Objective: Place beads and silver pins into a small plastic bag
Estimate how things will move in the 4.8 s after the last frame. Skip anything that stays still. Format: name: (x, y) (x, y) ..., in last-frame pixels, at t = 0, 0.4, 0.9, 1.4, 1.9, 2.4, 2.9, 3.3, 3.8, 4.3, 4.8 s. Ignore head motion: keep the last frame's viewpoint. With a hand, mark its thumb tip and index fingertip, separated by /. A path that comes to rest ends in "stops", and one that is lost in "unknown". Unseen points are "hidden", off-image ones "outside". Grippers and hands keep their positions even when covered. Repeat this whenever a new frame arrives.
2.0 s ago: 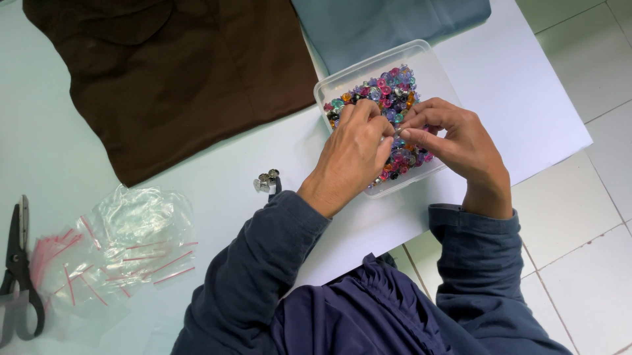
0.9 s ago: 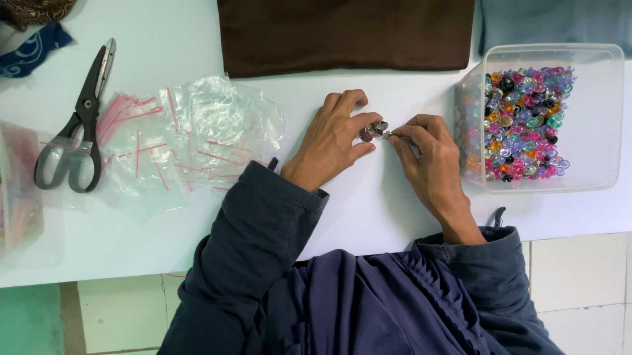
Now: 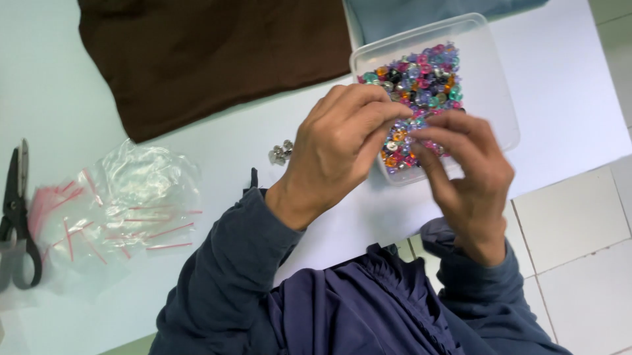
silver button: hidden hidden hidden hidden hidden hidden hidden hidden (403, 90) (286, 139) (293, 145)
left hand: (391, 120)/(405, 110) (433, 101)/(443, 104) (425, 101)/(423, 116) (403, 135)/(424, 108) (422, 75)/(434, 84) (416, 109)/(416, 110) (397, 112)/(403, 108) (391, 117)/(396, 111) (388, 111)/(393, 94) (277, 156)/(264, 128) (292, 162)/(281, 144)
right hand: (414, 141)/(418, 130) (470, 103)/(467, 88) (456, 104)/(458, 100) (454, 131)/(453, 123) (481, 90)/(469, 74) (447, 116)/(445, 113) (445, 110)/(441, 84) (431, 100)/(426, 84) (410, 90)/(412, 83) (294, 135)/(291, 133) (299, 140)/(296, 138)

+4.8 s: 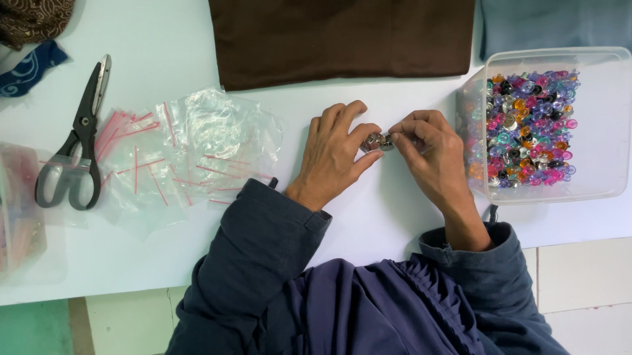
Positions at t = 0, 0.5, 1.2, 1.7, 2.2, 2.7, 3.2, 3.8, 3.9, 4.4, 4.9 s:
left hand: (378, 154)/(375, 133) (376, 153)/(372, 130) (373, 151)/(372, 132) (372, 151)/(372, 131) (373, 150)/(373, 130) (373, 151)/(373, 130) (374, 154)/(373, 134) (453, 155)/(470, 141) (491, 161)/(512, 151) (492, 132)/(509, 109) (538, 115)/(561, 100)
right hand: (396, 134)/(394, 132) (386, 142)/(389, 125) (385, 148)/(385, 127) (385, 147)/(385, 126) (386, 146)/(387, 126) (386, 150)/(386, 128) (386, 154)/(386, 132) (456, 193)/(461, 178) (512, 184)/(514, 167) (550, 149)/(558, 113) (627, 131)/(622, 121)

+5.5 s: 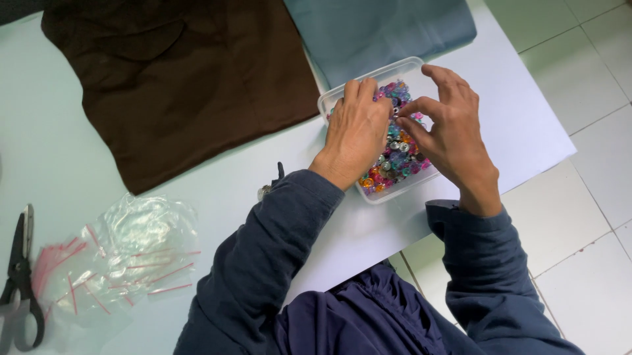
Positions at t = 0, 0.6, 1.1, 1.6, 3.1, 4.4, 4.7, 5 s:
cluster of silver buttons: (266, 191) (266, 191) (277, 190) (272, 190) hidden (282, 184) stops
silver button: (396, 112) (276, 183) (288, 184) hidden hidden hidden hidden hidden
silver button: hidden hidden hidden hidden (382, 128) (279, 179) (286, 183) hidden
left hand: (379, 115)/(381, 117) (275, 205)/(269, 177) (287, 198)/(280, 181) (289, 188)/(288, 166) (373, 139)/(375, 135) (291, 195)/(277, 175) (290, 193)/(279, 178) (283, 197)/(275, 176)
right hand: (397, 121)/(403, 114) (284, 178)/(282, 177) (295, 180)/(296, 179) (303, 194)/(292, 185) (387, 132)/(387, 130) (296, 183)/(283, 176) (295, 182)/(283, 174) (283, 192)/(272, 174)

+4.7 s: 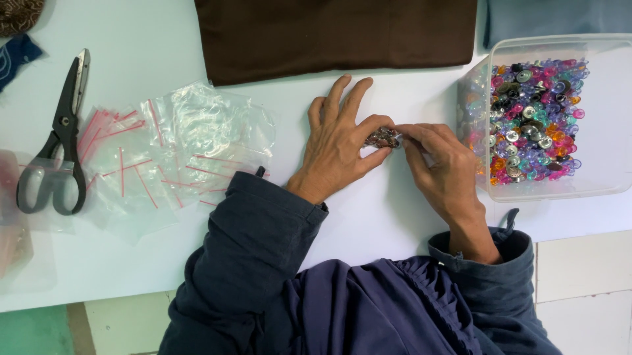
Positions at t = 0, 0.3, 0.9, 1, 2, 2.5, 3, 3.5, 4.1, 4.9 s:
cluster of silver buttons: (383, 138) (379, 136) (374, 136) (373, 136) (373, 137) (402, 130) stops
left hand: (390, 149)/(387, 128) (379, 151)/(382, 123) (375, 151)/(373, 127) (375, 151)/(374, 128) (374, 152)/(372, 129) (394, 147)/(406, 121) (499, 152)/(514, 135) (512, 98)/(530, 88) (511, 118)/(531, 107) (489, 128)/(518, 135)
right hand: (408, 140)/(400, 126) (392, 147)/(390, 122) (386, 147)/(379, 127) (386, 147)/(378, 127) (385, 148)/(378, 129) (414, 171)/(408, 166) (530, 169)/(539, 140) (552, 119)/(552, 111) (546, 137)/(547, 120) (598, 162)/(581, 133)

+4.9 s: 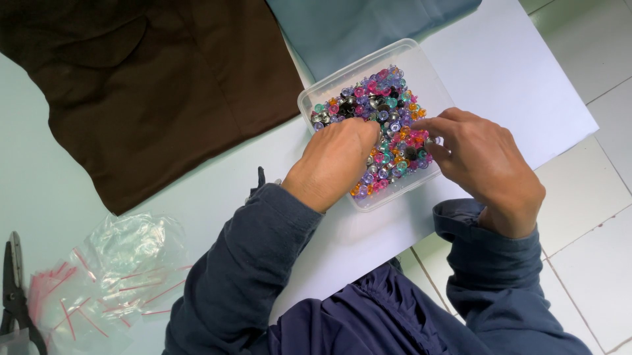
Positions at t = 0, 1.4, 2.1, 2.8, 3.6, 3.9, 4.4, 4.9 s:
left hand: (334, 157)/(356, 154) (355, 116)/(368, 114) (366, 113)/(377, 106) (364, 115)/(373, 112) (372, 159)/(371, 134) (366, 190)/(363, 140) (346, 130)/(362, 108) (355, 181)/(373, 133)
right hand: (434, 145)/(412, 127) (390, 125)/(393, 119) (392, 128)/(392, 124) (382, 150)/(376, 147) (398, 134)/(398, 126) (380, 178)/(376, 156) (387, 113)/(384, 107) (386, 163)/(375, 144)

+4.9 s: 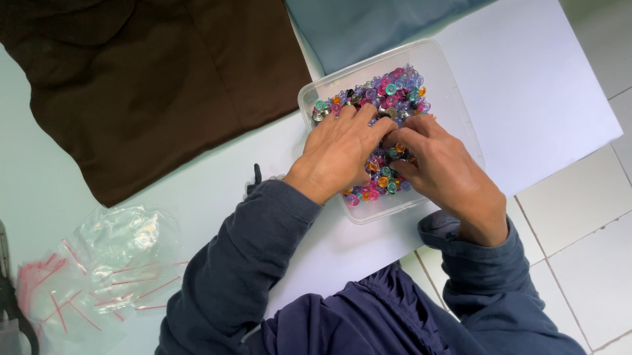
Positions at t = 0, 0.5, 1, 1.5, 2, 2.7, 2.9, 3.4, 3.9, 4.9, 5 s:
cluster of silver buttons: hidden hidden hidden hidden hidden hidden hidden (248, 201) (250, 203) (209, 264) (209, 264)
silver button: hidden hidden hidden hidden hidden (391, 138) (382, 143) (259, 212) hidden hidden hidden
left hand: (362, 181)/(384, 131) (356, 167)/(378, 146) (358, 154)/(379, 138) (368, 128)/(402, 130) (376, 127)/(388, 127) (379, 136)/(382, 143) (349, 142)/(359, 133) (253, 228)/(238, 180) (253, 219)/(249, 190) outside outside
right hand: (396, 164)/(386, 144) (408, 143)/(399, 139) (411, 157)/(406, 148) (406, 159)/(403, 143) (395, 157)/(389, 155) (395, 141)/(398, 144) (386, 145)/(390, 149) (270, 203)/(272, 204) (265, 197)/(266, 190) (141, 303)/(126, 292) (135, 303)/(132, 298)

